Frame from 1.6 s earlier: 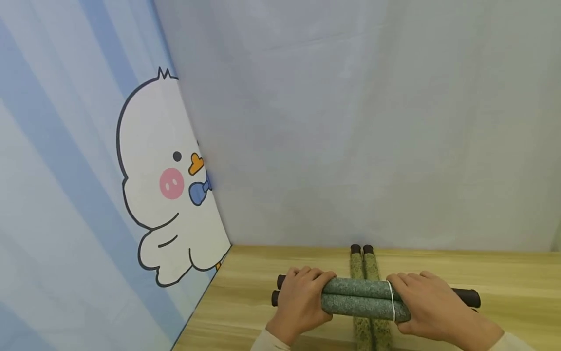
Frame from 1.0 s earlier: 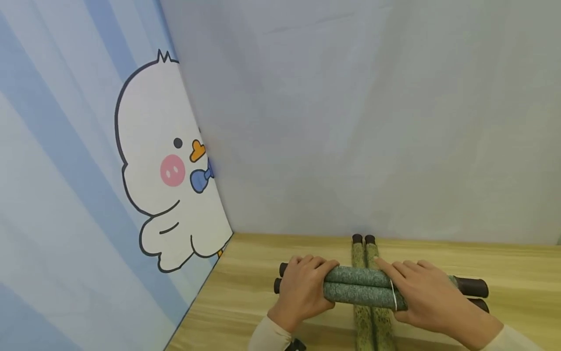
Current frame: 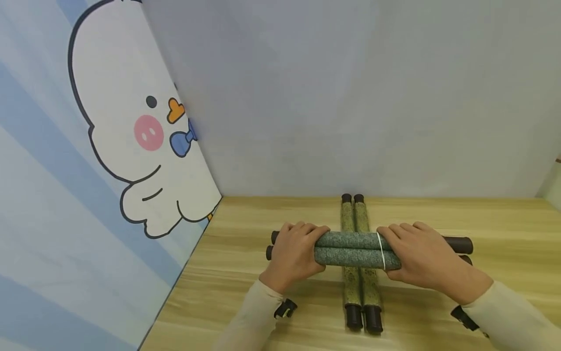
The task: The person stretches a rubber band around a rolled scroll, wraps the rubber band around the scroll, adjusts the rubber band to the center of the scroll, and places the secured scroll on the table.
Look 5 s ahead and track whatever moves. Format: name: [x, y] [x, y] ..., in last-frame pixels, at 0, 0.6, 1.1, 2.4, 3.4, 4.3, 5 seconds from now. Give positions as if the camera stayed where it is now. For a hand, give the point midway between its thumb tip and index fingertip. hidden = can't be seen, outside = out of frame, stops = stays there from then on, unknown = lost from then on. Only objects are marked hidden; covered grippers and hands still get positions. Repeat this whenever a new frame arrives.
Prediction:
white rubber band: [381, 251] [380, 263] [377, 256] [376, 266] [374, 261] [367, 257] [363, 259]
right hand: [372, 248] [358, 250] [367, 252] [354, 253] [354, 248] [350, 244] [349, 251]

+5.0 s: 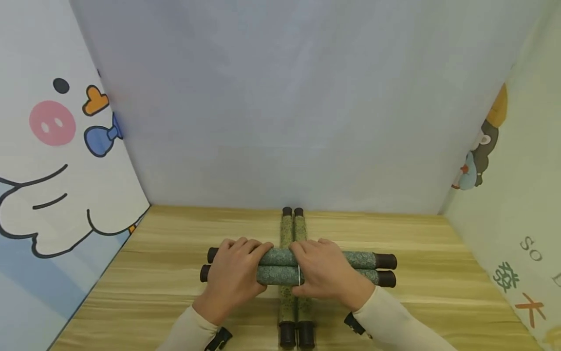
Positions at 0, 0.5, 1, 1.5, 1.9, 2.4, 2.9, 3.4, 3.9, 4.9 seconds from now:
dark green rolled scroll: [298, 267] [292, 267] [296, 265] [295, 263] [291, 262] [284, 262] [281, 258] [256, 241] [240, 246] [243, 266]
white rubber band: [299, 273] [295, 267] [297, 265] [294, 263] [289, 263] [281, 262] hidden hidden hidden hidden
left hand: [267, 262] [264, 259] [267, 259] [264, 258] [260, 257] [275, 258] [279, 256] [256, 250] [244, 244] [250, 255]
right hand: [286, 265] [299, 263] [291, 262] [289, 259] [303, 258] [296, 257] [291, 249] [316, 229] [325, 229] [323, 240]

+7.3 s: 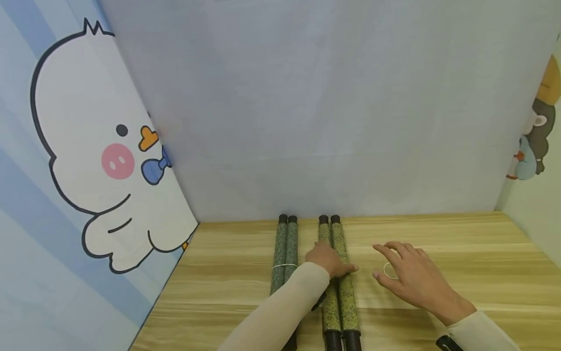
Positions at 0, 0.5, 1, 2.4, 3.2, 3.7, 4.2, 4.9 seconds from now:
yellow-green rolled scroll: [337, 275] [336, 275] [347, 268] [323, 258] [322, 265] [318, 269] [306, 265] [298, 262]
left hand: [333, 252] [332, 252] [351, 262] [324, 252] [311, 260] [298, 266] [289, 263] [282, 258]

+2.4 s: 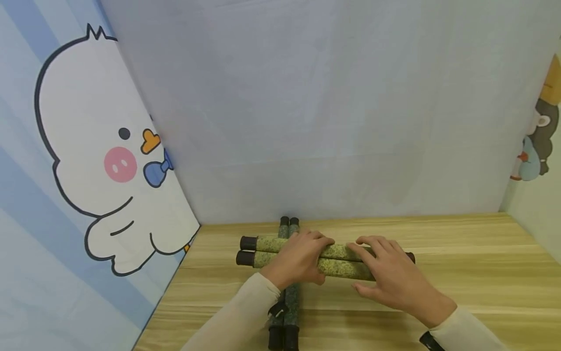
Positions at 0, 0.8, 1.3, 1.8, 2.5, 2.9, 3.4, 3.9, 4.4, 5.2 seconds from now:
yellow-green rolled scroll: [324, 260] [323, 267] [319, 271] [307, 267] [300, 264] stops
white rubber band: [392, 271] [392, 271] [392, 271] [392, 271] [392, 271] [392, 271] [396, 269] [405, 238] [404, 234] [404, 229]
left hand: [325, 255] [312, 262] [299, 268] [290, 265] [283, 260] [284, 262] stops
right hand: [342, 260] [335, 265] [329, 266] [341, 250] [385, 258] [390, 262] [391, 258] [387, 235] [390, 214] [384, 222]

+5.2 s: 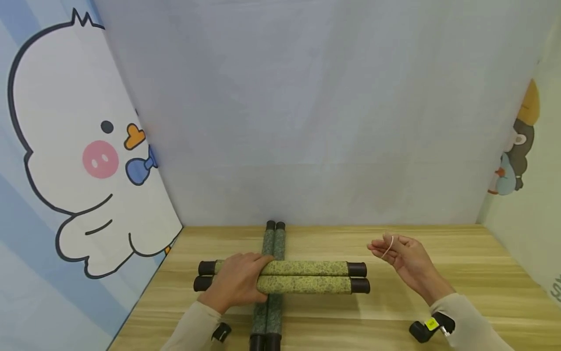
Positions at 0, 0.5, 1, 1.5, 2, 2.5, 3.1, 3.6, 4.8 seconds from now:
yellow-green rolled scroll: [282, 276] [279, 275] [282, 273] [280, 266] [283, 273] [288, 275] [286, 261] [274, 250] [291, 257]
white rubber band: [387, 246] [364, 269] [356, 273] [346, 265] [350, 264] [330, 273] [338, 261] [329, 253] [344, 237]
left hand: [269, 272] [266, 271] [266, 269] [266, 264] [271, 268] [274, 270] [272, 260] [261, 251] [276, 261]
right hand: [368, 235] [347, 260] [338, 264] [336, 260] [332, 251] [322, 268] [327, 267] [334, 269] [335, 236]

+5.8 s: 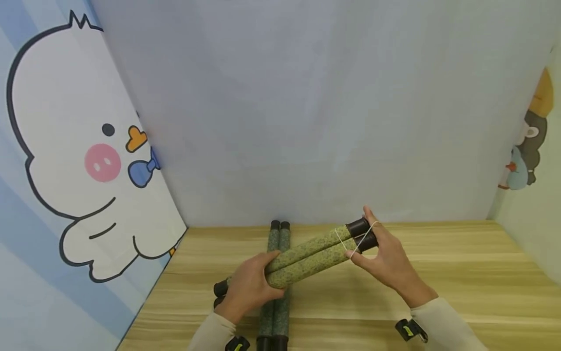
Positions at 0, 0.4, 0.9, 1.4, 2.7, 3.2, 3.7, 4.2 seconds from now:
yellow-green rolled scroll: [296, 263] [293, 276] [296, 279] stops
white rubber band: [352, 245] [354, 266] [356, 279] [358, 276] [360, 281] [358, 279] stops
right hand: [349, 226] [340, 255] [341, 272] [345, 253] [346, 252] [351, 252] [355, 255] [358, 251]

